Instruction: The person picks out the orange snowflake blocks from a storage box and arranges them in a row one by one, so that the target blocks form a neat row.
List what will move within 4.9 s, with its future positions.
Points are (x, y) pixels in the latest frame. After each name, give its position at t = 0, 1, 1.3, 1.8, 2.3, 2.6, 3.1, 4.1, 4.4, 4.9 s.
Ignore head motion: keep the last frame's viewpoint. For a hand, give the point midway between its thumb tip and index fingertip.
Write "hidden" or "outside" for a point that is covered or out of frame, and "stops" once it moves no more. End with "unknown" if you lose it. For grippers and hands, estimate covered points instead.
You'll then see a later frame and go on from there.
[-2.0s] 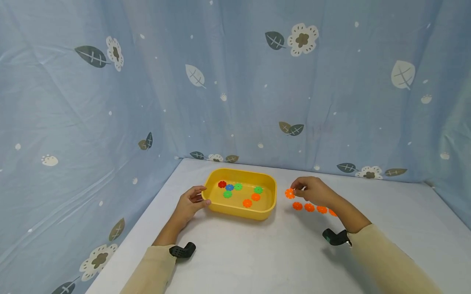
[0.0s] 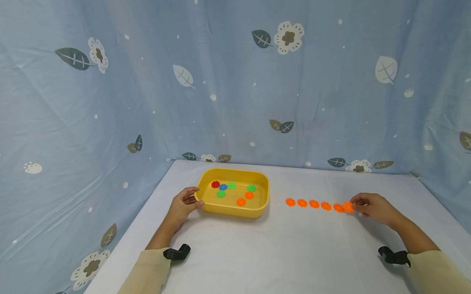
right hand: (353, 207) (359, 210) (356, 209) (330, 202) (300, 186) (284, 179) (258, 185) (239, 203) stops

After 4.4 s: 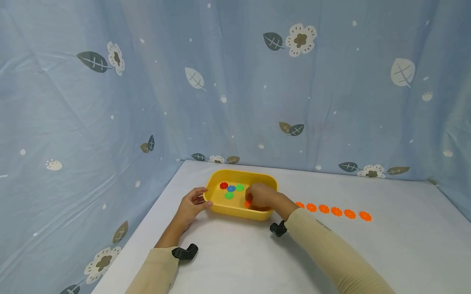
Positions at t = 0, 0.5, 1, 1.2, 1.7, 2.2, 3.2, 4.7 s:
orange snowflake block: (248, 204) (248, 203) (248, 198) (252, 196) (259, 198) (281, 195) (332, 202) (375, 213)
right hand: (247, 207) (246, 206) (248, 200) (251, 198) (261, 197) (282, 196) (334, 202) (379, 214)

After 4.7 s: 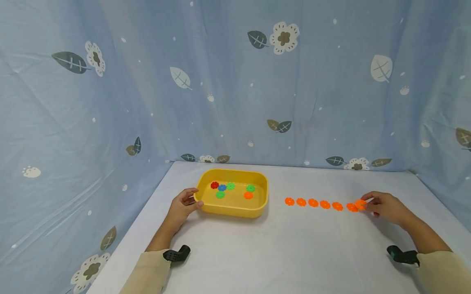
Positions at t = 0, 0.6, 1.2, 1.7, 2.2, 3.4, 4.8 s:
right hand: (365, 205) (371, 208) (371, 209) (363, 205) (328, 187) (256, 181) (248, 197)

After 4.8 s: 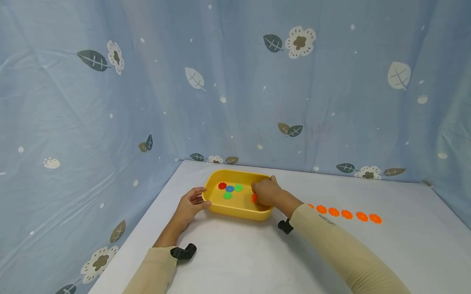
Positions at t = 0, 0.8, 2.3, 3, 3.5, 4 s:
orange snowflake block: (255, 198) (258, 197) (317, 194) (350, 202) (366, 206) (381, 214)
right hand: (255, 200) (256, 199) (320, 194) (353, 200) (371, 206) (387, 213)

